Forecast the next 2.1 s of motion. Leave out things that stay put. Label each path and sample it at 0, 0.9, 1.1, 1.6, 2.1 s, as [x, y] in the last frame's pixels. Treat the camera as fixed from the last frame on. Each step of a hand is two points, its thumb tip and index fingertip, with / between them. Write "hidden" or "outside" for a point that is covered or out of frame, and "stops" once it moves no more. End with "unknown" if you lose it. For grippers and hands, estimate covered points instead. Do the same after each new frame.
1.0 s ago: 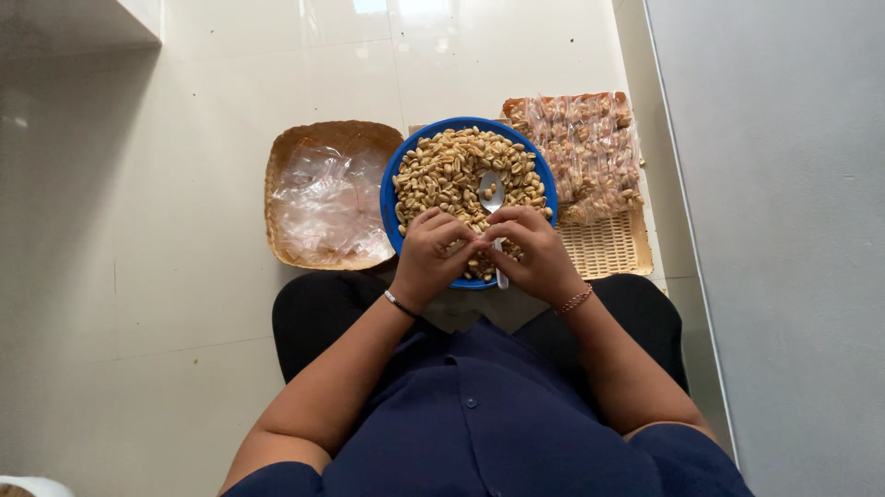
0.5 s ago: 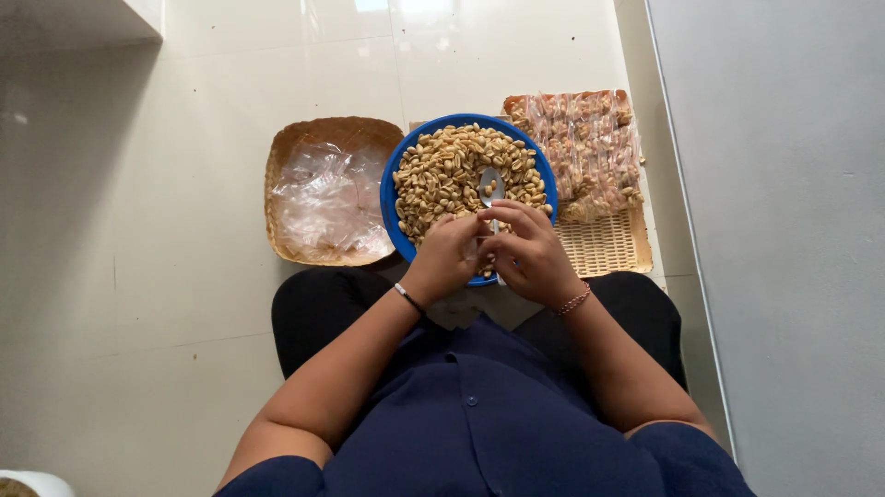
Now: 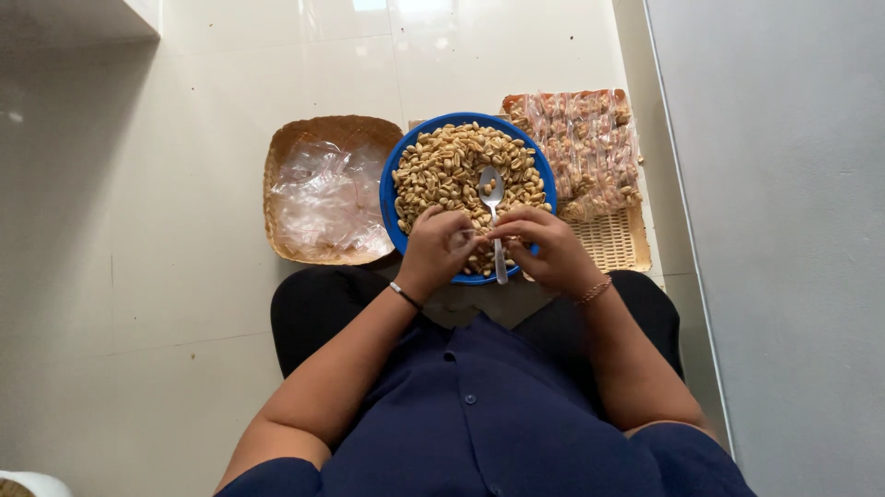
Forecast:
metal spoon: [495, 224] [561, 188] [538, 193] [573, 182] [558, 171]
small clear plastic bag: [467, 239] [448, 216] [463, 194] [460, 195] [473, 191]
left hand: [480, 239]/[471, 234] [474, 211]/[456, 213] [486, 189]/[469, 189] [479, 190]/[463, 192] [464, 186]/[468, 186]
right hand: [507, 243]/[491, 236] [588, 177]/[573, 186] [563, 172]/[542, 187] [623, 162]/[595, 178] [598, 134]/[575, 162]

